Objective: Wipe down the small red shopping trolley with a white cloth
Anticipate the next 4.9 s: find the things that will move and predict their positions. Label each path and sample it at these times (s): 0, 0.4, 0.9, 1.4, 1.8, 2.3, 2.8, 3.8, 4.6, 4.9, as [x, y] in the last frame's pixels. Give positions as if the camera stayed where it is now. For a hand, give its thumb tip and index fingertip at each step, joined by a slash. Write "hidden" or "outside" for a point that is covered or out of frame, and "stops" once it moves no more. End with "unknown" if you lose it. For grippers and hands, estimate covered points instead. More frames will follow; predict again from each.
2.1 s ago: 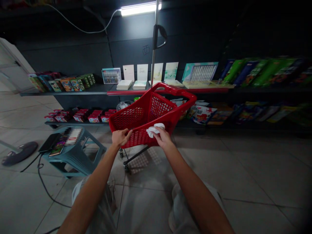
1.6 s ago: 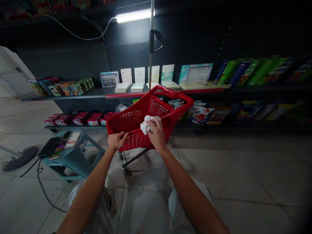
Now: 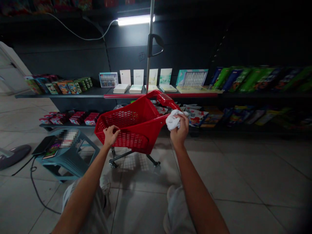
small red shopping trolley: [133, 125] [129, 124] [126, 125] [125, 130] [125, 131] [124, 133] [123, 134] [123, 133] [128, 127] [129, 125]
white cloth: [175, 120] [177, 118] [160, 118] [145, 119] [142, 111] [143, 90] [156, 99] [154, 101] [166, 112] [169, 115]
left hand: [119, 130]/[119, 130] [122, 131]/[123, 124] [127, 128]/[124, 129] [126, 131]/[121, 133] [125, 134]/[119, 136] [124, 137]/[118, 138] [122, 139]/[117, 140] [122, 139]/[116, 137] [127, 131]/[122, 131] [128, 130]/[123, 130]
right hand: [175, 124]/[174, 116] [180, 121]/[180, 112] [164, 122]/[158, 115] [147, 119]/[147, 118] [144, 110]/[143, 108] [147, 90]/[143, 85] [155, 102]/[158, 100] [159, 99]/[157, 100] [173, 116]/[168, 106] [174, 124]/[169, 114]

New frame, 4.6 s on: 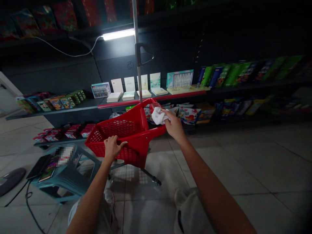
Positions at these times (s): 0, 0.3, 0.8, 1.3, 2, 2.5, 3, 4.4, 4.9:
small red shopping trolley: [125, 135] [126, 133] [127, 131] [128, 129] [129, 126] [130, 125] [133, 124] [136, 126] [138, 127]
white cloth: [159, 116] [161, 120] [155, 127] [153, 129] [149, 137] [145, 145] [141, 151] [149, 132] [141, 136]
left hand: [124, 140]/[119, 141] [125, 139]/[120, 140] [128, 136]/[122, 138] [125, 133]/[123, 135] [122, 134]/[119, 129] [125, 134]/[123, 130] [130, 136]/[127, 130] [134, 138]/[133, 132] [137, 139]/[136, 132]
right hand: [166, 119]/[159, 111] [167, 127]/[161, 119] [156, 133]/[153, 122] [155, 134]/[157, 124] [153, 140]/[153, 137] unknown

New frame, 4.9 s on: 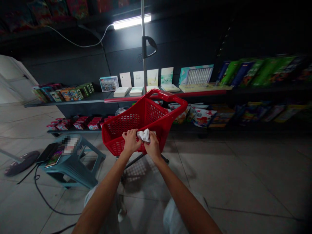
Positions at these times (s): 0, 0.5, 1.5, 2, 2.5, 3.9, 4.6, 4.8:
white cloth: [144, 135] [149, 134] [154, 136] [153, 139] [153, 139] [158, 147] [151, 143] [147, 143]
left hand: [139, 138]/[139, 131] [141, 136]/[139, 131] [138, 136]/[139, 128] [146, 141]/[145, 129] [144, 141]/[147, 138] [142, 134]/[139, 129] [146, 138]/[143, 142] [147, 136]/[144, 140]
right hand: [145, 140]/[146, 131] [151, 136]/[154, 131] [162, 132]/[162, 131] [157, 134]/[159, 136] [161, 132]/[167, 129] unknown

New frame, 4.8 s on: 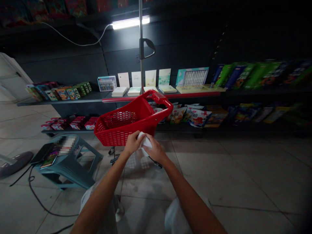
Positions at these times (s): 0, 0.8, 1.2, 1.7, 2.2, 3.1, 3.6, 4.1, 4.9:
small red shopping trolley: [130, 123] [129, 125] [127, 128] [131, 128] [133, 126] [127, 127] [125, 129] [123, 132] [115, 132]
white cloth: [145, 142] [158, 126] [157, 136] [153, 145] [151, 143] [144, 139] [145, 129] [161, 126] [150, 129]
left hand: [145, 135]/[142, 139] [137, 133]/[134, 128] [134, 133]/[131, 130] [129, 128]/[129, 128] [147, 133]/[147, 126] [134, 136]/[137, 127] [127, 130]/[129, 122] [107, 137]/[111, 139] [70, 132]/[81, 134]
right hand: [145, 145]/[145, 133] [161, 128]/[162, 122] [159, 134]/[159, 131] [152, 137]/[153, 137] unknown

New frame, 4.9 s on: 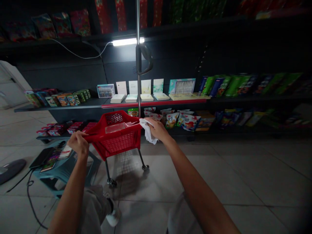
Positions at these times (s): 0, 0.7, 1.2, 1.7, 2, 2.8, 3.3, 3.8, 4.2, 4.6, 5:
small red shopping trolley: [117, 133] [116, 134] [124, 133] [126, 134] [124, 133] [126, 134] [128, 134] [133, 133] [132, 133] [129, 135] [129, 136]
white cloth: [148, 130] [144, 136] [161, 125] [148, 116] [138, 110] [120, 129] [115, 130] [116, 130] [130, 128] [149, 128] [161, 123]
left hand: [78, 134]/[87, 135] [119, 136]/[121, 129] [123, 136]/[125, 129] [122, 135]/[126, 130] [118, 135]/[123, 130] [102, 134]/[106, 131] [111, 139]/[109, 133] [109, 137]/[105, 132] [103, 135]/[100, 131] [95, 134]/[90, 128] [107, 137]/[98, 131]
right hand: [149, 124]/[142, 119] [142, 127]/[139, 129] [169, 117]/[170, 118] unknown

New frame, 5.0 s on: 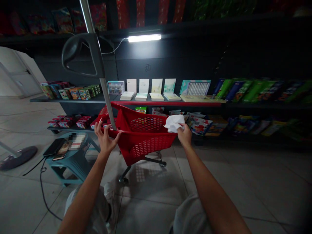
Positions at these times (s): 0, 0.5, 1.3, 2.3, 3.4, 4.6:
small red shopping trolley: [142, 133] [141, 132] [143, 130] [143, 129] stops
white cloth: [174, 123] [166, 128] [135, 128] [165, 125] [137, 129] [171, 134]
left hand: [120, 133]/[112, 126] [121, 130]/[114, 127] [122, 129]/[115, 126] [124, 128]/[118, 123] [127, 124]/[126, 122] [122, 127]/[121, 122]
right hand: [178, 127]/[178, 124] [169, 132]/[169, 125] [138, 133]/[135, 126] [165, 130]/[167, 126] [137, 136]/[138, 131] [170, 137]/[174, 134]

